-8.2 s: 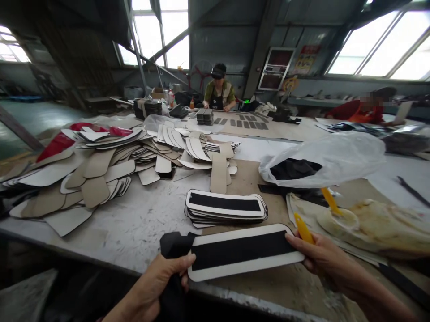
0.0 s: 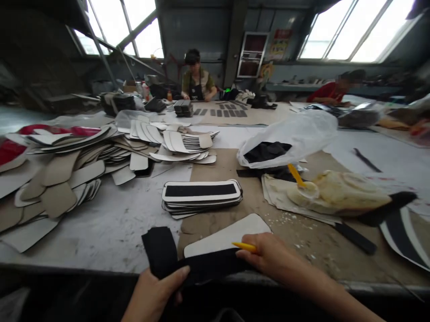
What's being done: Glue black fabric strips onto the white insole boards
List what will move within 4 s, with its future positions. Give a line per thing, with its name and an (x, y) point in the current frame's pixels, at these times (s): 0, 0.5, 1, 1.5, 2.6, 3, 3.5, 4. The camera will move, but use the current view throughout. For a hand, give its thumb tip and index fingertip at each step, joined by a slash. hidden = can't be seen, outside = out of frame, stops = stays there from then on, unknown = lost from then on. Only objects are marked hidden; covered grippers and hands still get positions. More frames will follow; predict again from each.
yellow glue brush: (247, 248) (235, 237) (236, 235) (236, 234) (239, 228) (239, 228) (243, 228) (284, 180)
bundle of black fabric strips: (160, 253) (167, 252) (166, 255) (170, 250) (175, 239) (177, 239) (174, 237) (169, 240)
black fabric strip: (215, 264) (216, 254) (216, 253) (217, 251) (222, 244) (222, 245) (222, 243) (219, 239)
left hand: (187, 265)/(175, 298) (194, 264)/(186, 277) (193, 262)/(187, 276) (196, 259)/(190, 271) (200, 249)/(192, 264) (197, 247)/(190, 272) (196, 250)/(188, 273) (192, 247)/(182, 281)
right hand: (242, 252)/(248, 256) (237, 240)/(241, 241) (243, 234)/(242, 239) (246, 232)/(242, 237) (245, 231)/(241, 235) (246, 231)/(242, 235) (248, 229)/(246, 233) (276, 184)/(282, 186)

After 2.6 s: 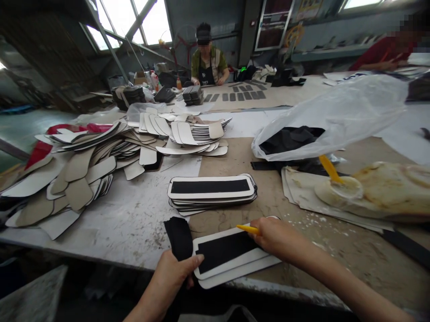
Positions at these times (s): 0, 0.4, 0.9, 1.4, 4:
yellow glue brush: (251, 230) (250, 231) (255, 230) (311, 177) (308, 224)
bundle of black fabric strips: (179, 240) (181, 240) (178, 238) (173, 241) (158, 246)
black fabric strip: hidden hidden hidden (279, 182) (273, 189)
left hand: (204, 253)/(197, 266) (201, 250)/(194, 276) (200, 253)/(192, 276) (196, 250)/(186, 283) (181, 254)/(177, 274)
right hand: (258, 234)/(253, 238) (259, 235)/(253, 238) (261, 232)/(259, 236) (299, 181)/(308, 183) (276, 221)/(294, 233)

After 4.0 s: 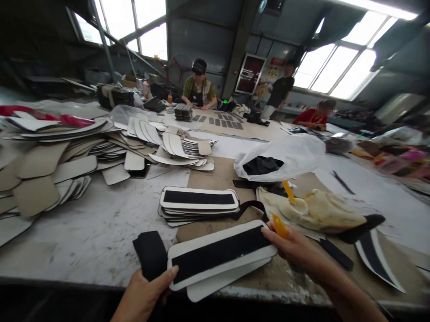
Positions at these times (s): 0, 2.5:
yellow glue brush: (282, 230) (291, 243)
bundle of black fabric strips: (151, 256) (161, 249)
left hand: (177, 262)/(168, 287) (187, 251)/(182, 257)
right hand: (260, 228)/(272, 238) (271, 236)/(276, 248)

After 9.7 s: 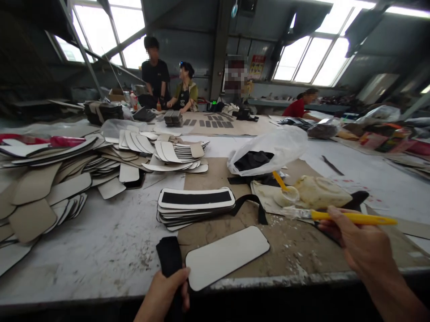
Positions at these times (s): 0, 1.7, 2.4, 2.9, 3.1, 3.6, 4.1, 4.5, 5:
yellow glue brush: (339, 217) (264, 253) (234, 258) (237, 240) (238, 233) (221, 250) (247, 253) (305, 245) (243, 251)
bundle of black fabric strips: (170, 259) (168, 255) (167, 259) (152, 262) (156, 262) (188, 269) (193, 274) (165, 297) (174, 261)
black fabric strip: hidden hidden hidden hidden hidden (196, 253) (217, 251) (266, 268) (246, 277)
left hand: (191, 263)/(184, 291) (190, 263)/(185, 292) (186, 267)/(187, 289) (174, 261)/(175, 270) (180, 274)/(181, 280) (217, 302)/(213, 308) (222, 296)/(222, 320) (197, 301)/(193, 312) (196, 271)/(193, 294)
right hand: (321, 206)/(327, 209) (255, 256)/(248, 249) (227, 255)/(228, 258) unknown

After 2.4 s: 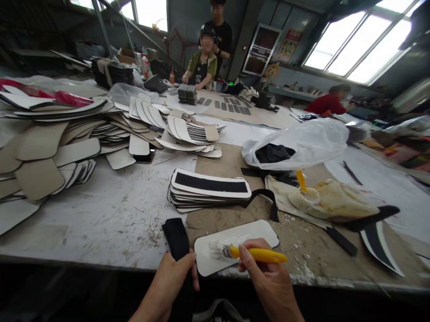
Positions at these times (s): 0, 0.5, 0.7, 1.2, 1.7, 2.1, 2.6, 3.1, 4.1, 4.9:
yellow glue brush: (250, 254) (260, 239) (265, 233) (248, 249) (274, 256) (353, 263) (261, 249) (214, 235) (251, 243) (269, 223)
bundle of black fabric strips: (177, 241) (163, 245) (171, 247) (206, 261) (208, 266) (175, 281) (185, 245) (181, 237) (184, 234) (187, 231)
black fabric strip: hidden hidden hidden (217, 247) (238, 247) (297, 276) (263, 277) (246, 266) (237, 256) (236, 244)
left hand: (196, 253)/(196, 275) (187, 247)/(185, 255) (199, 267)/(195, 269) (242, 305)/(229, 303) (243, 296)/(235, 315) (210, 292)/(202, 298) (206, 259)/(203, 280) (201, 254)/(197, 271) (204, 249)/(198, 271) (207, 243)/(196, 270)

